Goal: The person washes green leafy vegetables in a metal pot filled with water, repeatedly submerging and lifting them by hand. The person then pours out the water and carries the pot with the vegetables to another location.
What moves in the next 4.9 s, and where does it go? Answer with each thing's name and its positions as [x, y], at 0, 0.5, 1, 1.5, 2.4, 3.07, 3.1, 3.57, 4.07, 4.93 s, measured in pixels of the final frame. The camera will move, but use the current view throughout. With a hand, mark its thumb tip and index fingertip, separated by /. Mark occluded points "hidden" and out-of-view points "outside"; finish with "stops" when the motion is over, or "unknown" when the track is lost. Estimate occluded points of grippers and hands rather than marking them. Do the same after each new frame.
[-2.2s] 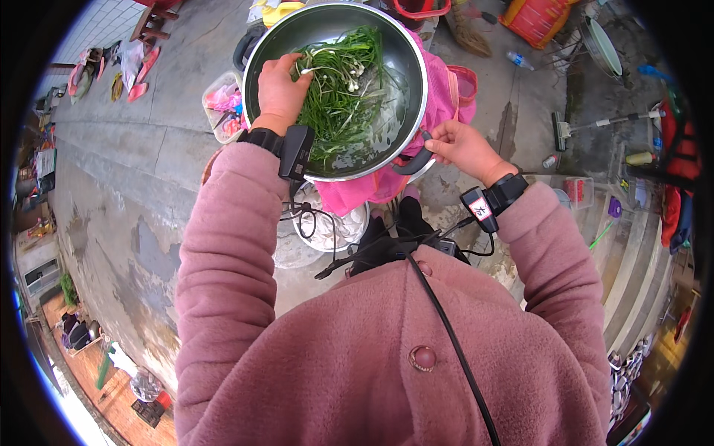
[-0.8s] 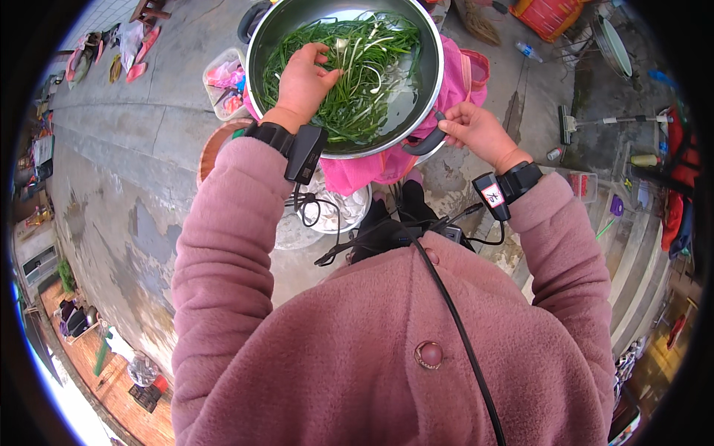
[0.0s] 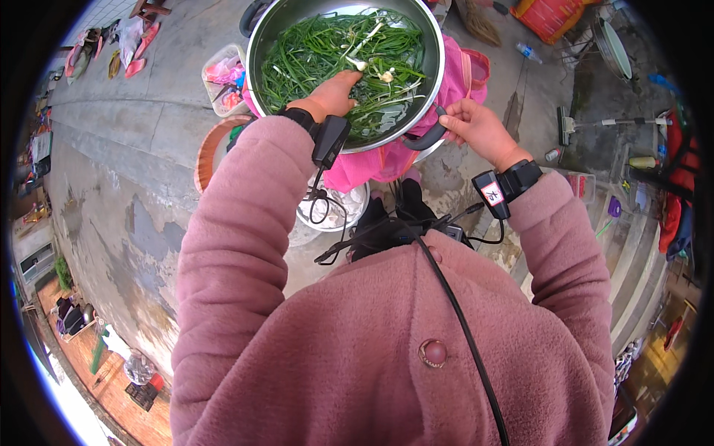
left hand: [353, 101]/[363, 74] [334, 122]/[345, 114] [339, 108]/[347, 88] [363, 112]/[379, 100] [353, 115]/[364, 108] [311, 110]/[322, 89] [312, 111]/[323, 88] [326, 120]/[335, 94] [328, 115]/[333, 88] [344, 120]/[346, 106]

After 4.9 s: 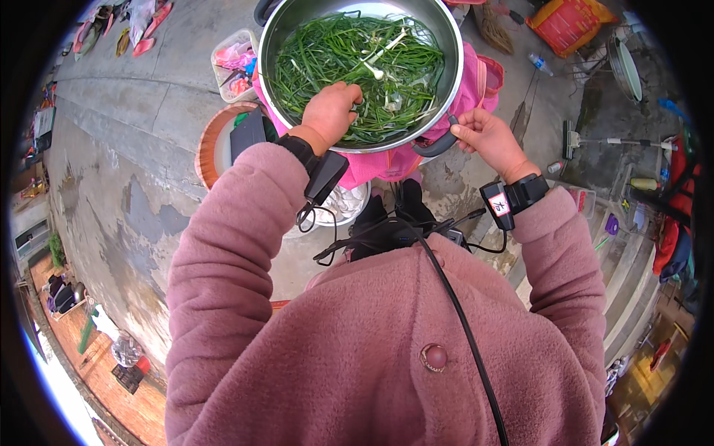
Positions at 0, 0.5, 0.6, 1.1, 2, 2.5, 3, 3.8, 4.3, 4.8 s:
left hand: [351, 114]/[355, 101] [355, 115]/[357, 99] [355, 114]/[358, 99] [354, 112]/[359, 104] [332, 101]/[338, 98] [349, 105]/[335, 101] [349, 99]/[337, 98] [344, 119]/[345, 117] [390, 181]/[374, 180] [392, 198]/[392, 187]

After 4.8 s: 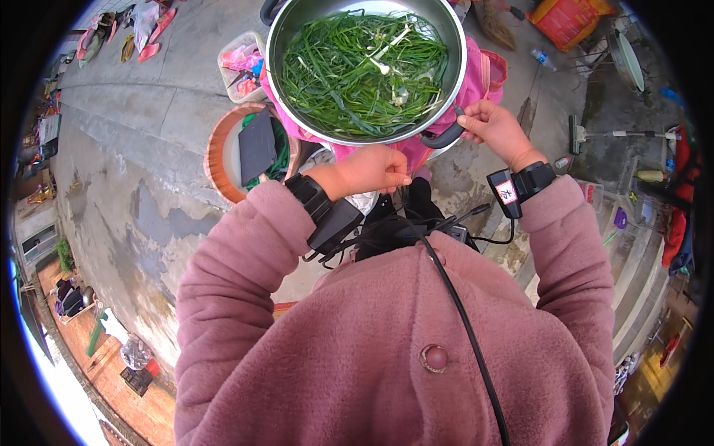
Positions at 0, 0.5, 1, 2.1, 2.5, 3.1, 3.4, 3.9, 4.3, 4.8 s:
left hand: [401, 190]/[401, 180] [391, 158]/[390, 153] [371, 133]/[400, 102] [363, 73]/[364, 53] [370, 101]/[379, 70] [361, 118]/[383, 106] [368, 125]/[390, 116] [383, 110]/[406, 99] [388, 117]/[413, 108] [382, 108]/[394, 92]

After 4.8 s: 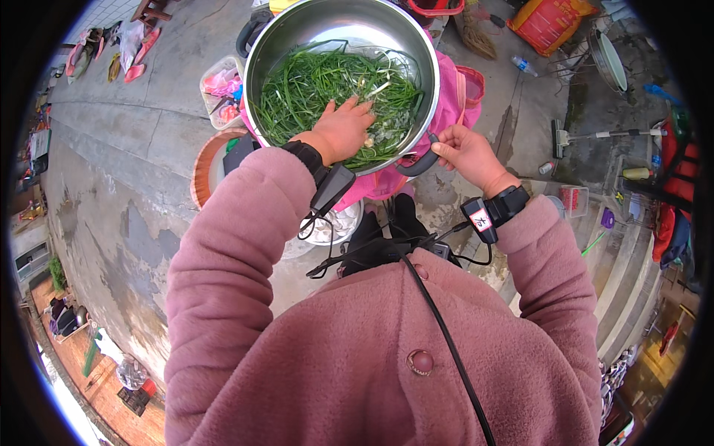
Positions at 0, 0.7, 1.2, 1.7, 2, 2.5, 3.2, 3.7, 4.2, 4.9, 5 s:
bunch of green onions: [337, 97] [335, 96] [342, 103] [341, 102] [340, 102] [340, 100] [339, 98] [344, 94] [344, 99] [355, 108] [356, 109]
left hand: [360, 135]/[371, 117] [368, 134]/[379, 93] [346, 108]/[354, 79] [348, 126]/[352, 91] [328, 134]/[320, 100] unknown

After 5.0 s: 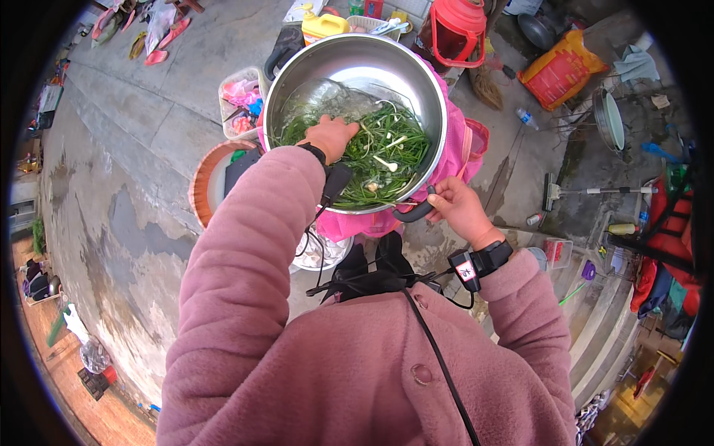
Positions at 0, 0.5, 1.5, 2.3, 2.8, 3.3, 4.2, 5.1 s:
bunch of green onions: [363, 149] [355, 141] [353, 133] [358, 118] stops
left hand: [336, 143]/[352, 130] [332, 152]/[360, 115] [349, 178]/[371, 148] [346, 170]/[374, 150] [318, 161]/[335, 122] [346, 165]/[337, 115] [376, 169]/[379, 163] [393, 157]/[399, 153]
right hand: [430, 196]/[434, 193] [431, 193]/[435, 190] [439, 174]/[443, 175] [444, 154]/[445, 159] [440, 156]/[442, 163] [435, 158]/[437, 165] [430, 165]/[431, 165] [433, 167]/[436, 166]

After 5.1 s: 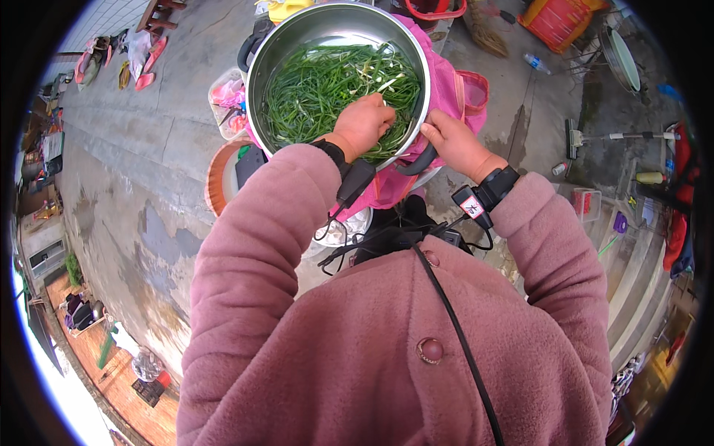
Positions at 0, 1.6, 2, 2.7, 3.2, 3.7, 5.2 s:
bunch of green onions: [339, 96] [342, 100] [346, 95] [335, 75] [336, 72] [336, 71] [336, 83]
left hand: [383, 124]/[388, 119] [332, 146]/[358, 133] [327, 117]/[342, 103] [296, 67]/[303, 47] [291, 63]/[297, 44] [284, 66]/[285, 49] [274, 80]/[272, 70]

